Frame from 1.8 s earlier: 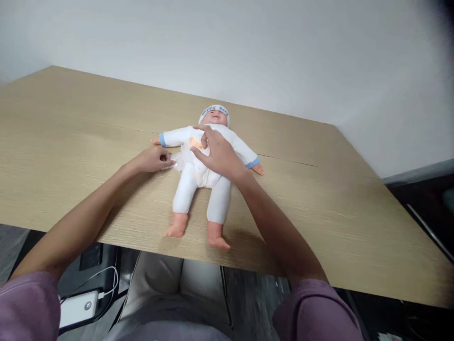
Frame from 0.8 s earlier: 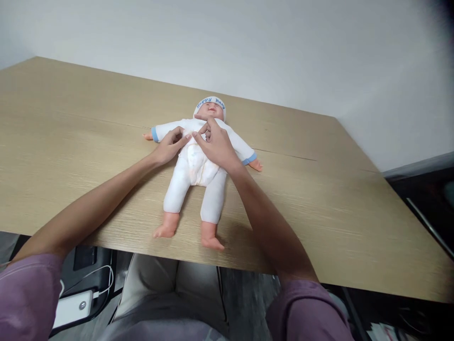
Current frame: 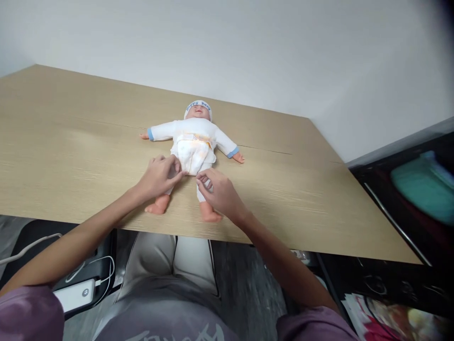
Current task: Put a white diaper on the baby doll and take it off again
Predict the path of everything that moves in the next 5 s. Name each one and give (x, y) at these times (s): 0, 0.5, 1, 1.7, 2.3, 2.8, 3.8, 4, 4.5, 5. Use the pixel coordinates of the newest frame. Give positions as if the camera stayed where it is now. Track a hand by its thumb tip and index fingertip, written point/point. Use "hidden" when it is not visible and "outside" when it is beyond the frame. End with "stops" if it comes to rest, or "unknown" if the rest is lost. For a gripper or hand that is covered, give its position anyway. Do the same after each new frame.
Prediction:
right hand: (199, 181)/(197, 182) (194, 171)/(196, 176) (192, 174)/(196, 171) (196, 171)/(200, 171) (195, 171)/(202, 175) (197, 171)/(203, 172) (194, 173)/(200, 177) (195, 173)/(204, 177) (195, 173)/(204, 174) (201, 163)/(202, 166)

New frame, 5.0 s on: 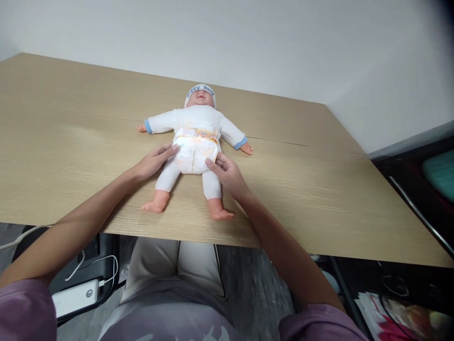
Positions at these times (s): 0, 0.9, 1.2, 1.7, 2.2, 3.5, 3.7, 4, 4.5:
baby doll in white outfit: (196, 138) (196, 138) (196, 138) (197, 140) (209, 150) (202, 335) (200, 328) (196, 332) outside
white diaper: (196, 152) (196, 151) (196, 150) (197, 151) (216, 166) (216, 335) (214, 331) (214, 322) outside
left hand: (183, 147)/(185, 155) (182, 144)/(172, 159) (181, 150)/(180, 157) (167, 133)/(158, 120) (176, 142)/(163, 135) outside/(209, 318) (214, 340)/(219, 315) (217, 329)/(213, 315) outside/(195, 339)
right hand: (205, 159)/(205, 162) (207, 157)/(214, 167) (207, 166)/(210, 166) (231, 145)/(240, 133) (233, 132)/(237, 132) (217, 295)/(213, 290) (218, 288)/(213, 284) (221, 270)/(219, 267) (203, 311)/(193, 298)

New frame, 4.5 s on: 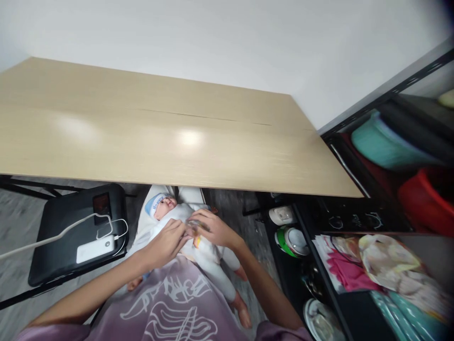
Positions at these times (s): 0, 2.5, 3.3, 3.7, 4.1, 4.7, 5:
baby doll in white outfit: (190, 239) (177, 242) (178, 242) (178, 243) (174, 243) (185, 238) (193, 189)
white diaper: (200, 248) hidden hidden (200, 215) stops
left hand: (189, 236)/(190, 239) (206, 258)/(208, 242) (207, 260)/(209, 242) (212, 268)/(215, 248) (146, 243)/(144, 234) (146, 246)/(140, 220) (163, 180)/(159, 161)

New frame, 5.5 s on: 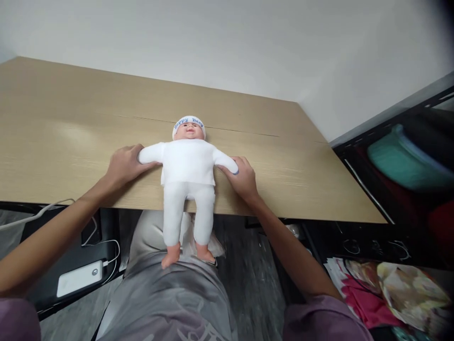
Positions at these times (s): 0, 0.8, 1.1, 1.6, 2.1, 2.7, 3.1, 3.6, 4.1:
baby doll in white outfit: (189, 177) (189, 130) (189, 126) (188, 125) (186, 121) stops
white diaper: (206, 244) (206, 244) (206, 244) (206, 244) (206, 244) (197, 264) (194, 284) (183, 239) (184, 232)
left hand: (160, 163)/(145, 158) (166, 119)/(153, 113) (161, 119)/(151, 107) (158, 121)/(146, 106) (184, 265)/(181, 255) (202, 268)/(199, 256) (189, 329)/(189, 276) (179, 248)/(180, 229) (173, 257)/(173, 243)
right hand: (221, 164)/(226, 162) (212, 123)/(218, 120) (218, 128)/(224, 119) (219, 134)/(228, 121) (218, 237)/(216, 233) (206, 248)/(208, 253) (207, 306)/(223, 306) (201, 235)/(209, 230) (169, 206)/(177, 182)

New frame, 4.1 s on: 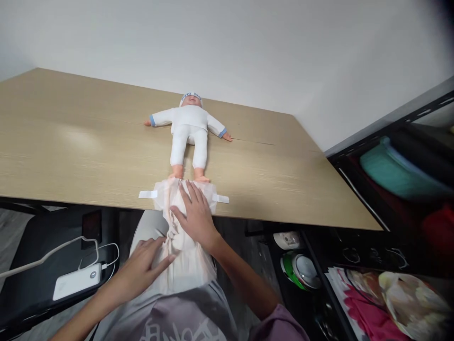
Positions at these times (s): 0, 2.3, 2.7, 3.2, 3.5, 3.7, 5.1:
baby doll in white outfit: (190, 128) (188, 117) (190, 128) (188, 131) (188, 130) (188, 131) (189, 139)
white diaper: (184, 232) (186, 160) (186, 158) (186, 158) (186, 158) (186, 158) (190, 137)
left hand: (174, 255)/(174, 244) (206, 138)/(211, 124) (190, 158)/(197, 147) (158, 164)/(172, 161) (153, 163)/(173, 165) (158, 162)/(174, 164) (184, 119)/(180, 125)
right hand: (171, 206)/(179, 185) (203, 151)/(208, 137) (204, 155)/(200, 136) (212, 169)/(201, 166) (211, 170)/(200, 167) (213, 170)/(202, 167) (201, 124)/(199, 130)

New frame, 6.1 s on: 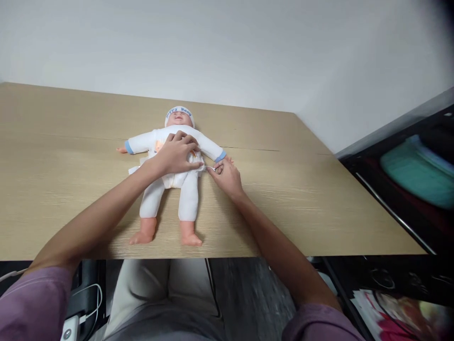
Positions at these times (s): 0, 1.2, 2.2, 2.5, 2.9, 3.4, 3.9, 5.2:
white diaper: (174, 168) (174, 169) (164, 170) (170, 171) (170, 169) (171, 167) (168, 169) (174, 167)
left hand: (201, 165)/(199, 154) (197, 169)/(203, 135) (142, 155)/(129, 160) (165, 146)/(154, 153) (164, 141)/(159, 144) (162, 142)/(157, 146) (167, 185)/(164, 192) (169, 183)/(161, 185)
right hand: (206, 168)/(215, 170) (196, 168)/(187, 151) (159, 151)/(155, 137) (154, 154)/(156, 132) (156, 140)/(159, 129) (173, 142)/(162, 133) (181, 199)/(174, 200) (175, 193)/(180, 188)

